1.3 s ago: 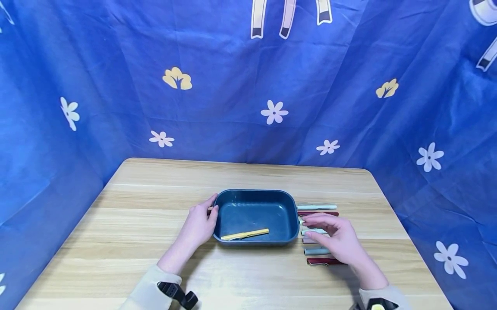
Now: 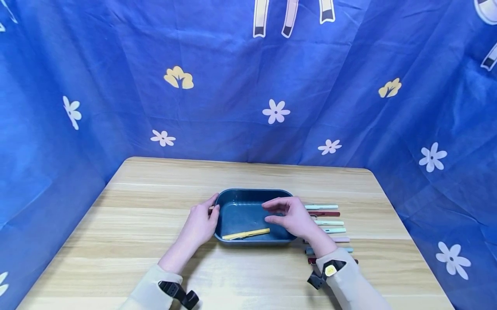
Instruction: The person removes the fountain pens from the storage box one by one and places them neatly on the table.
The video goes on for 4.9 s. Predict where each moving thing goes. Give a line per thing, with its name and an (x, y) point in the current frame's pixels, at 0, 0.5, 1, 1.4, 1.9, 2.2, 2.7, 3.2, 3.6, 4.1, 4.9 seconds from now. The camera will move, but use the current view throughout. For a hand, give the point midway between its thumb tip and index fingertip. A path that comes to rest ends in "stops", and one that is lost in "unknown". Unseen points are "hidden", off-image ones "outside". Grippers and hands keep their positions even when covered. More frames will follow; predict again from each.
yellow fountain pen: (246, 234) (246, 234) (246, 234) (246, 234) (245, 232) (244, 228) (244, 225) (249, 221) (254, 216) (263, 216) (297, 223)
right hand: (251, 213) (240, 218) (236, 226) (235, 231) (237, 231) (236, 226) (237, 224) (242, 219) (247, 215) (259, 215) (294, 225)

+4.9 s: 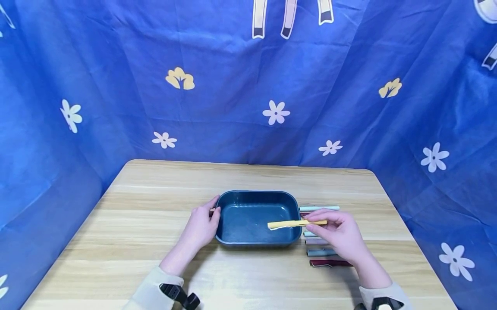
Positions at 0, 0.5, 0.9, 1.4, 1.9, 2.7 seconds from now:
yellow fountain pen: (297, 224) (325, 234) (336, 249) (339, 268) (340, 271) (340, 274)
right hand: (295, 226) (324, 238) (336, 254) (338, 272) (338, 275) (335, 279)

